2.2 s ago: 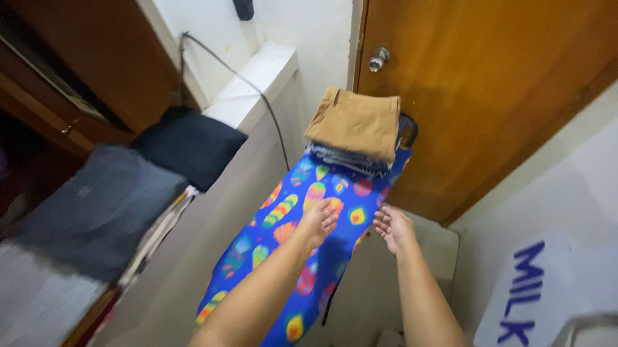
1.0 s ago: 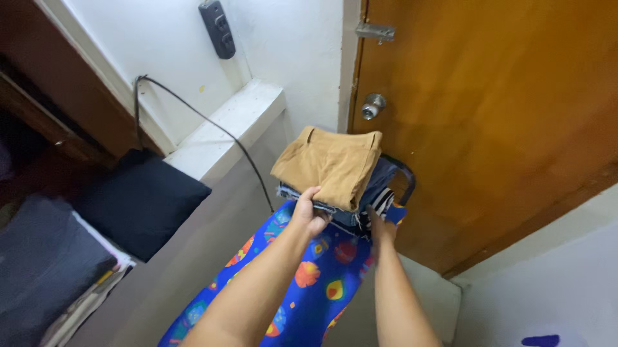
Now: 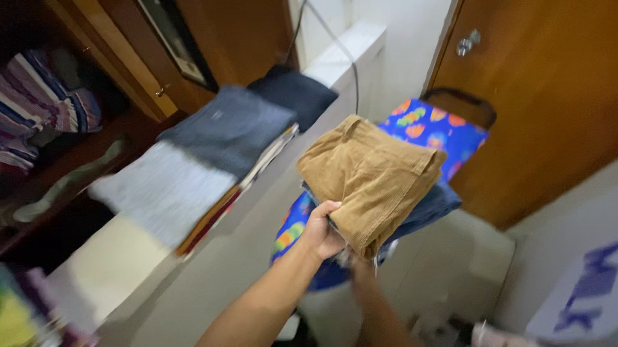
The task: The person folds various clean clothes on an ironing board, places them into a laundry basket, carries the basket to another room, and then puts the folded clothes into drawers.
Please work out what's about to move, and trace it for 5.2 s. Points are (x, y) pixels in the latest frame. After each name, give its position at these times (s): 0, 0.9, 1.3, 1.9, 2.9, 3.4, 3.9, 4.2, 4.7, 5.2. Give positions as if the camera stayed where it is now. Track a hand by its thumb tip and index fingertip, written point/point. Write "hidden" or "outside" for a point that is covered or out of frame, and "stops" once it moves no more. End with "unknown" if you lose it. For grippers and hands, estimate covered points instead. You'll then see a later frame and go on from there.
stack of tan and denim shorts: (373, 183) outside outside outside outside outside stops
stack topped by navy white-striped shorts: (367, 256) (358, 208) (358, 208) (358, 208) (358, 208) (358, 208) (358, 208) (358, 208) (358, 208) (372, 207)
left hand: (338, 203)/(363, 198) (298, 346)/(319, 325) (257, 294)/(277, 301) (279, 293)/(284, 281) (299, 278)/(295, 252) (311, 292)/(303, 264) (321, 322)/(314, 278) (319, 311)/(311, 266) (332, 259)/(321, 221) (335, 244)/(324, 219)
right hand: (353, 250)/(354, 249) outside/(362, 332) outside (329, 341)/(327, 335) (340, 324)/(350, 322) (324, 321)/(333, 325) (347, 330)/(343, 332) (372, 328)/(368, 323) (388, 283)/(386, 277) (393, 239)/(393, 242)

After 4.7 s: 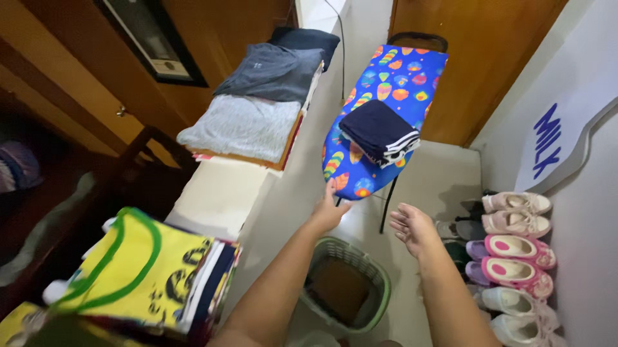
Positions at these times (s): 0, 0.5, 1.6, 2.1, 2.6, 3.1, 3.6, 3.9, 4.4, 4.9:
stack topped by navy white-striped shorts: (379, 132) (373, 145) (370, 220) (356, 295) (346, 312) (341, 277) (336, 290) stops
left hand: (350, 206)/(328, 179) (344, 197)/(326, 182) (334, 221)/(348, 221) (323, 293)/(330, 290) (316, 307)/(321, 302) (314, 268)/(318, 266) (308, 284)/(308, 287) (321, 288)/(305, 288) (321, 241)/(305, 233) (300, 191)/(289, 186)
right hand: (403, 206)/(397, 206) (390, 179)/(388, 184) (385, 256)/(383, 251) (375, 315)/(381, 304) (365, 329)/(369, 327) (360, 286)/(363, 277) (375, 308)/(388, 305) (366, 303)/(366, 296) (352, 253)/(346, 249) (332, 205)/(325, 203)

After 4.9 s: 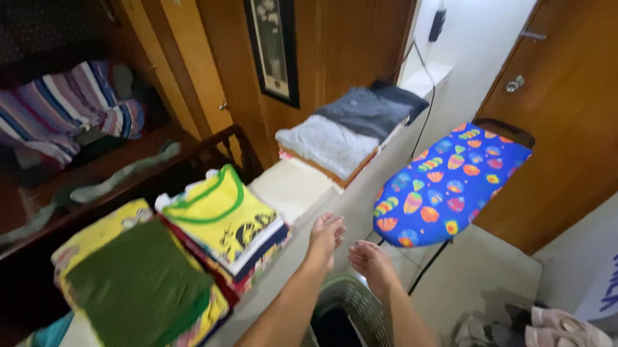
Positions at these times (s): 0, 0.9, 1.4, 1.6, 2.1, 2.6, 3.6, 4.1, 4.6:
stack topped by light gray shirt: (328, 146) (328, 146) (328, 146) (328, 146) (316, 154) (323, 166) outside (332, 342) (337, 346)
left hand: (339, 222)/(331, 213) (368, 156)/(362, 136) (331, 198)/(323, 168) (310, 194)/(309, 174) (309, 197)/(302, 181) (280, 242)/(306, 232) (303, 344)/(303, 346) (296, 342)/(297, 342) outside
right hand: (364, 248)/(358, 245) (373, 181)/(370, 182) (352, 150)/(345, 158) (342, 152)/(345, 158) (311, 197)/(303, 204) (323, 199)/(321, 205) outside outside outside

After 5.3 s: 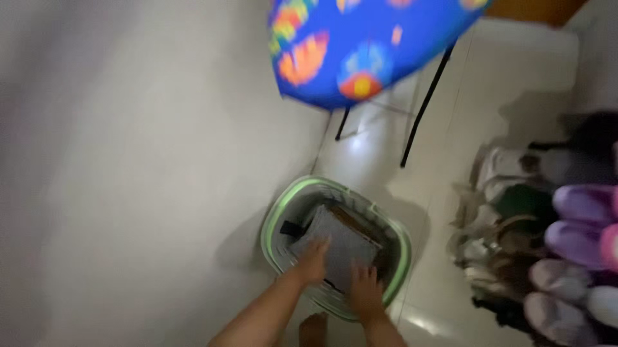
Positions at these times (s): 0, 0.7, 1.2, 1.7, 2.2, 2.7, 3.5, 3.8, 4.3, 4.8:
stack topped by dark gray shirt: outside outside outside outside outside outside outside (340, 158) (360, 301) (336, 256)
left hand: (324, 268)/(333, 237) (340, 205)/(311, 148) (318, 142)/(267, 77) (270, 67)/(202, 1) (242, 87)/(203, 42) (244, 84)/(190, 46) (170, 113)/(228, 79) (271, 155)/(287, 143) (311, 286)/(318, 281) (300, 257)/(299, 257)
right hand: (349, 293)/(354, 260) (374, 245)/(392, 194) (352, 172)/(361, 120) (283, 69)/(303, 11) outside/(257, 3) outside (335, 48)/(327, 68) (409, 160)/(396, 159) (388, 294)/(392, 286) (366, 276)/(379, 260)

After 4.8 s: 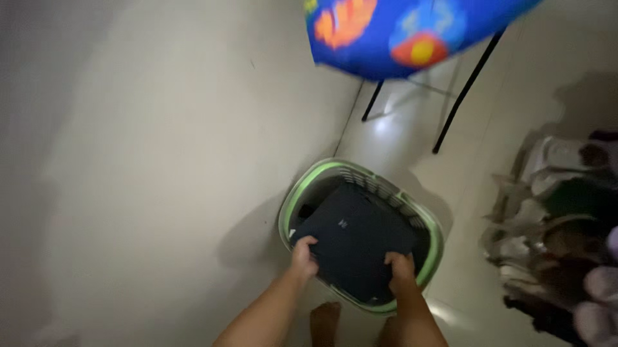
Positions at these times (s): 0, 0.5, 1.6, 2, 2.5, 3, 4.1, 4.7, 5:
stack topped by dark gray shirt: (353, 241) (354, 236) (324, 220) stops
folded black garment: outside outside outside outside outside outside outside (386, 112) (392, 272)
left hand: (316, 240)/(315, 239) (331, 249)/(354, 226) (399, 208)/(374, 147) (344, 25)/outside outside outside outside (329, 130)/(362, 121) (350, 232)/(359, 225)
right hand: (385, 263)/(398, 248) (356, 277)/(376, 242) (388, 221)/(411, 177) (376, 89)/(398, 36) outside outside outside (424, 188)/(413, 168) (418, 283)/(414, 256)

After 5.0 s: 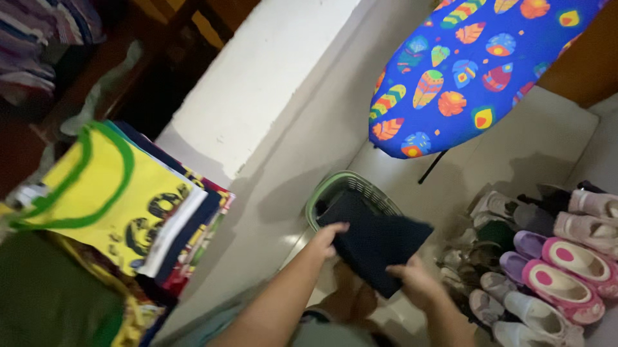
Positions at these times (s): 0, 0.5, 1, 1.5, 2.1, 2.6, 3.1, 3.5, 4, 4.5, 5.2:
folded black garment: (379, 246) (358, 240) (356, 211) stops
stack of green and yellow shorts: (60, 294) (60, 294) (60, 294) (60, 294) (91, 278) (93, 297) outside (377, 303) (349, 242) (348, 224) (346, 225)
left hand: (346, 225)/(353, 222) (324, 227)/(327, 211) (315, 229)/(301, 220) (302, 195)/(281, 169) (179, 190)/(130, 208) (189, 196)/(197, 179) (244, 226)/(216, 211) (343, 243)/(330, 223) (320, 227)/(317, 218) (325, 219)/(305, 221) (337, 230)/(339, 212)
right hand: (388, 268)/(390, 252) (369, 270)/(381, 259) (364, 272)/(366, 264) (301, 212)/(296, 198) (244, 202)/(260, 180) (243, 205)/(253, 182) (356, 274)/(366, 243) (420, 304)/(429, 291) (374, 270)/(382, 257) (369, 253)/(386, 249) (336, 248)/(351, 230)

